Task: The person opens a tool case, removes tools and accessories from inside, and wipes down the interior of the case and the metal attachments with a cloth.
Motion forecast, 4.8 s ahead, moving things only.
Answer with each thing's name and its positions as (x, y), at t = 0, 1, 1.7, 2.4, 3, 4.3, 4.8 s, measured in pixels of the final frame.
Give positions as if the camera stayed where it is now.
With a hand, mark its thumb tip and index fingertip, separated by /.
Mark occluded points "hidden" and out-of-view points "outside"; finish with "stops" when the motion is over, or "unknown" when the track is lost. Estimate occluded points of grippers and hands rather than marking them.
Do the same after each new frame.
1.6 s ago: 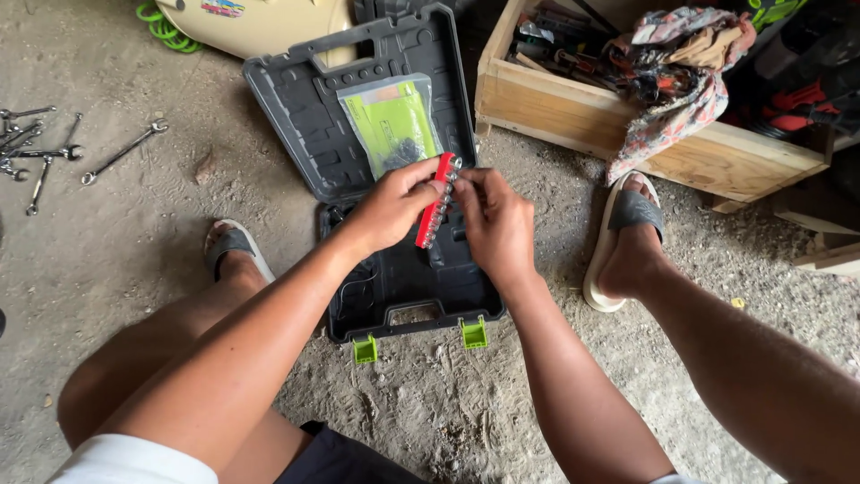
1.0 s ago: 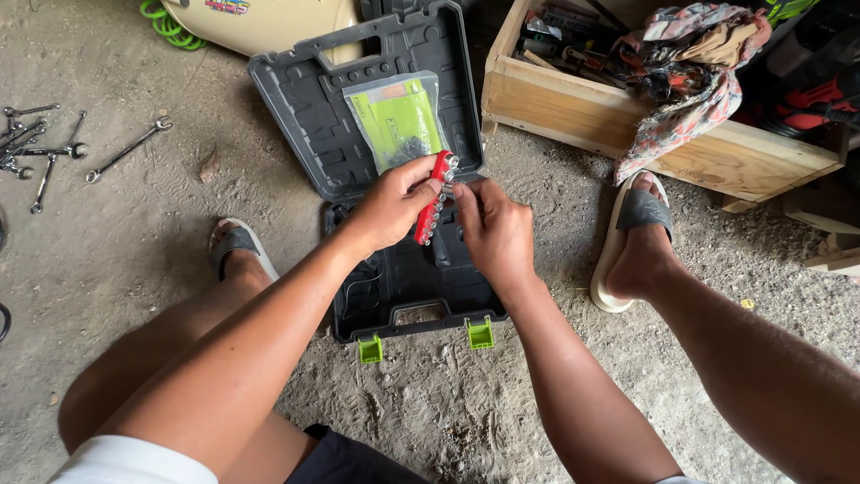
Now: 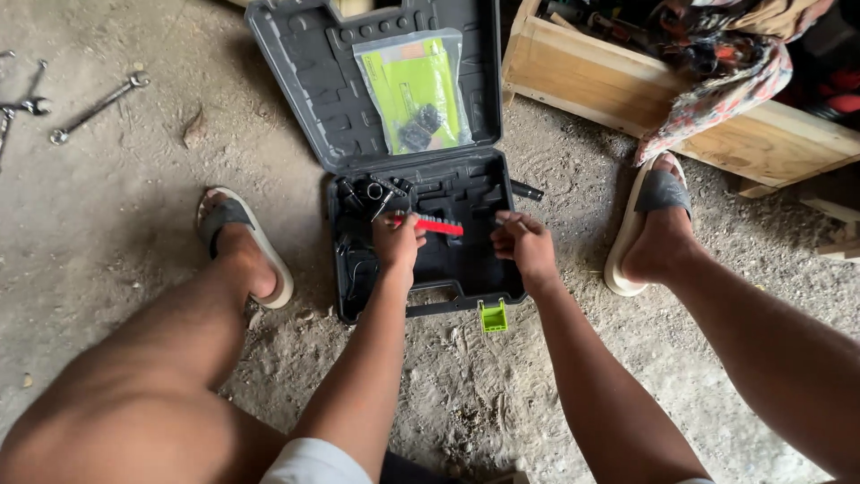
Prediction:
red socket rail with chrome sockets: (427, 225) (425, 229) (417, 229) (407, 231) (464, 230) (559, 216) (581, 208)
black power adapter with cord: (355, 231) (355, 231) (355, 231) (355, 231) (355, 231) hidden (363, 204)
left hand: (414, 213)/(401, 212) (437, 235)/(421, 227) (425, 235)/(414, 228) (416, 232)/(408, 229) (424, 235)/(412, 225) (395, 271)/(380, 228) (368, 204)/(357, 202)
right hand: (508, 222)/(497, 216) (454, 240)/(455, 238) (453, 247)/(455, 243) (449, 245)/(450, 242) (467, 247)/(479, 247) (493, 273)/(485, 264) (575, 221)/(577, 219)

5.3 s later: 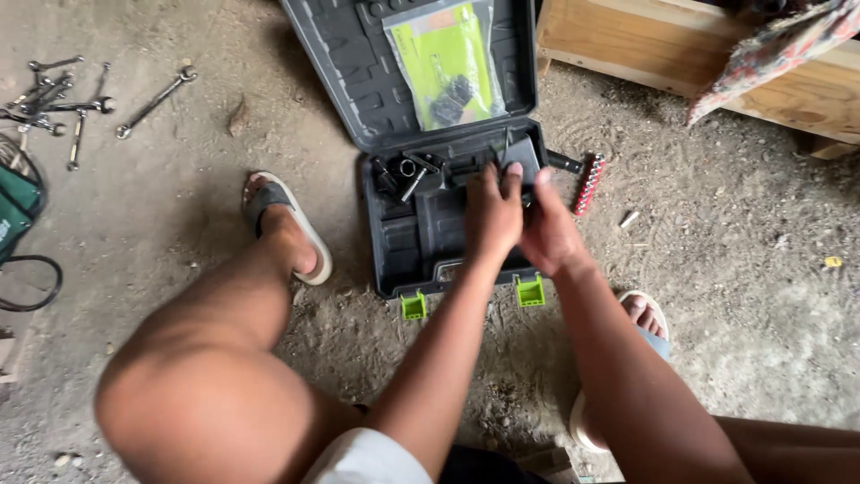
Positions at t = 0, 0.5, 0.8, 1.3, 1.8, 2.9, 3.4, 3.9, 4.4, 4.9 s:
black power adapter with cord: (517, 157) (628, 182) (665, 198) stops
bunch of dark metal sockets and attachments: (407, 172) (407, 172) (395, 166) (412, 176) (420, 179) (607, 176) (620, 195) (620, 195) (620, 195) hidden
clear plastic bag with green manual: (446, 65) (446, 65) (446, 65) (446, 65) (446, 65) (446, 65) (446, 65) (446, 65) (455, 65) (575, 105)
left hand: (517, 163)/(497, 155) (432, 182)/(390, 169) (409, 177)/(384, 148) (412, 190)/(390, 162) (400, 193)/(396, 171) (617, 181)/(601, 141) (385, 184)/(381, 178) (406, 171)/(393, 161) (430, 83)/(414, 82) (528, 129)/(532, 105)
right hand: (550, 171)/(508, 169) (636, 185)/(638, 198) (523, 193)/(542, 181) (420, 195)/(425, 162) (435, 186)/(442, 176) (642, 232)/(631, 235) (553, 206)/(561, 204) (440, 258)/(454, 241) (588, 191)/(596, 199) (642, 159)/(614, 146)

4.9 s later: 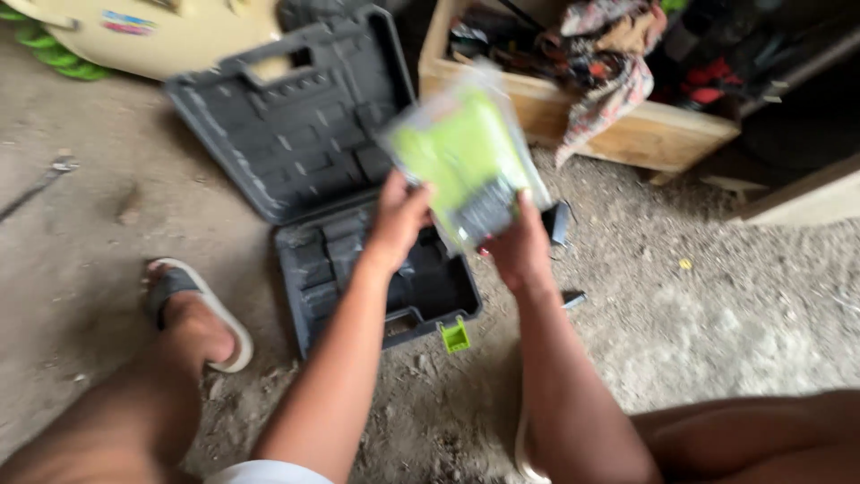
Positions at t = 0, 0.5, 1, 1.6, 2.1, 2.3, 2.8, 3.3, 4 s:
black plastic tool case with green latches: (349, 208) (349, 208) (339, 201) (341, 203) (273, 334) (213, 163) (167, 145) (154, 151) (141, 232)
clear plastic bag with green manual: (464, 161) (518, 246) stops
floral patterned cloth: (607, 65) (607, 65) (602, 58) (413, 367) (410, 317) (423, 231) (402, 184) (373, 214) (420, 267)
left hand: (430, 186)/(429, 165) (324, 181)/(310, 180) (285, 67)/(268, 37) (284, 42)/(251, 29) unknown
right hand: (524, 198)/(502, 190) (552, 166)/(604, 164) (612, 76)/(628, 79) (419, 316)/(407, 308) (423, 233)/(418, 238) (450, 166)/(438, 158) (449, 95)/(419, 98) (407, 146)/(389, 151) (402, 175)/(407, 181)

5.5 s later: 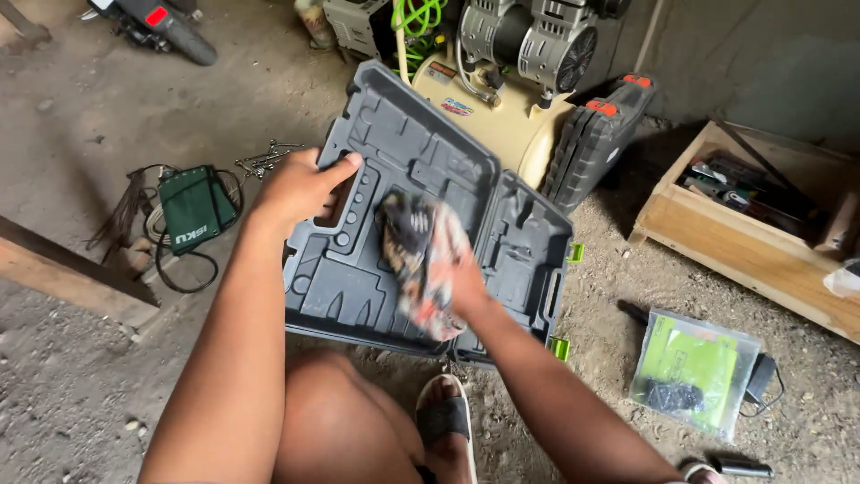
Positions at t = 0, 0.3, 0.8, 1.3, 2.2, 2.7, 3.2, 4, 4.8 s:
black plastic tool case with green latches: (464, 255) (472, 257) (463, 240) (449, 236) (473, 255) (477, 251) (484, 244) (467, 237) (449, 237)
floral patterned cloth: (425, 262) (412, 144) (431, 279) (479, 181) (441, 133) (400, 270) (414, 267) (507, 329) (677, 176)
left hand: (356, 162)/(349, 171) (371, 161)/(362, 166) (377, 145)/(361, 149) (394, 146)/(377, 149) (376, 136)/(360, 164) (377, 139)/(362, 165) (410, 130)/(383, 153) (424, 126)/(399, 135) (425, 124)/(400, 145)
right hand: (423, 261)/(429, 202) (422, 150)/(431, 114) (444, 262)/(447, 257) (476, 190)/(481, 156) (400, 174)/(416, 136) (385, 329)/(363, 295) (404, 326)/(393, 280) (513, 284)/(518, 282) (574, 210)/(616, 209)

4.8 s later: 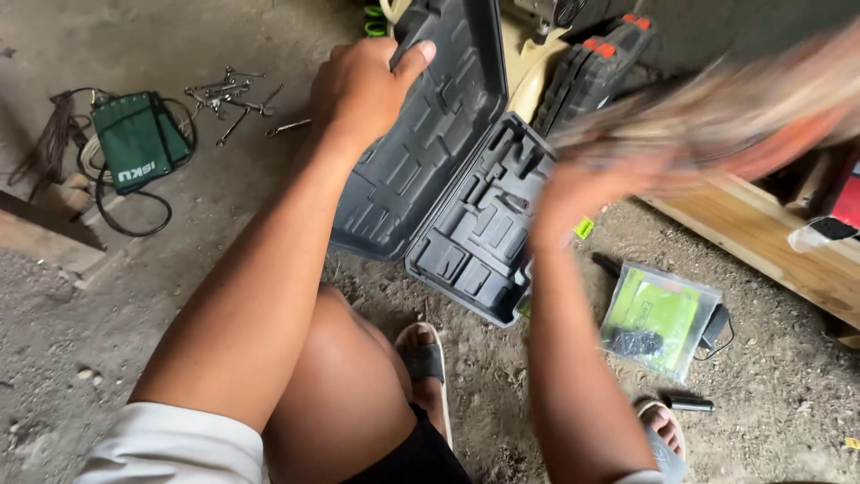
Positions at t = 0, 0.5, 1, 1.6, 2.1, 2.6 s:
black plastic tool case with green latches: (453, 186) (467, 179) (472, 181) (475, 180) (482, 176) (488, 179)
floral patterned cloth: (699, 121) (817, 113) (702, 152) (519, 194) (519, 154) (521, 166)
left hand: (430, 49)/(398, 77) (402, 65)/(373, 67) (391, 68)/(361, 81) (386, 64)/(353, 77) (413, 95)/(379, 101) (422, 98)/(384, 106)
right hand: (583, 157)/(627, 157) (703, 166)/(746, 177) (688, 197)/(702, 192) (548, 191)/(546, 182) (518, 152)/(527, 141) (512, 170)/(529, 155)

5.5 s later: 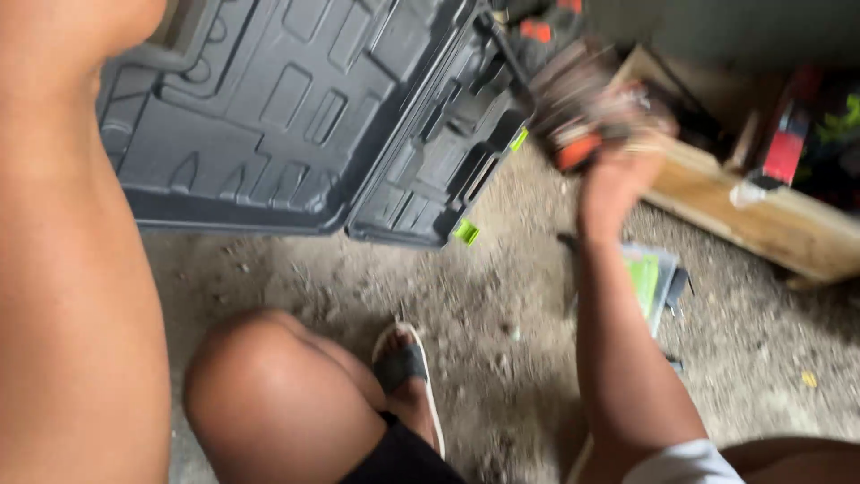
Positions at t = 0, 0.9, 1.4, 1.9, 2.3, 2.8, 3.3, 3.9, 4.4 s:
black plastic tool case with green latches: (396, 121) (415, 42) (462, 100) (438, 92) (458, 65) (489, 68) (456, 76) (427, 84) (450, 87)
floral patterned cloth: (591, 105) (637, 70) (488, 168) (449, 181) (440, 188) (521, 123) (573, 98) (492, 189) (524, 142)
left hand: (235, 5)/outside outside outside outside outside outside unknown
right hand: (618, 142)/(628, 129) (516, 161)/(539, 139) (478, 160)/(471, 169) (445, 187)/(471, 161) (455, 197)/(463, 179) (510, 127)/(529, 102) (596, 85)/(605, 71) (534, 176)/(518, 169) (538, 150)/(545, 145)

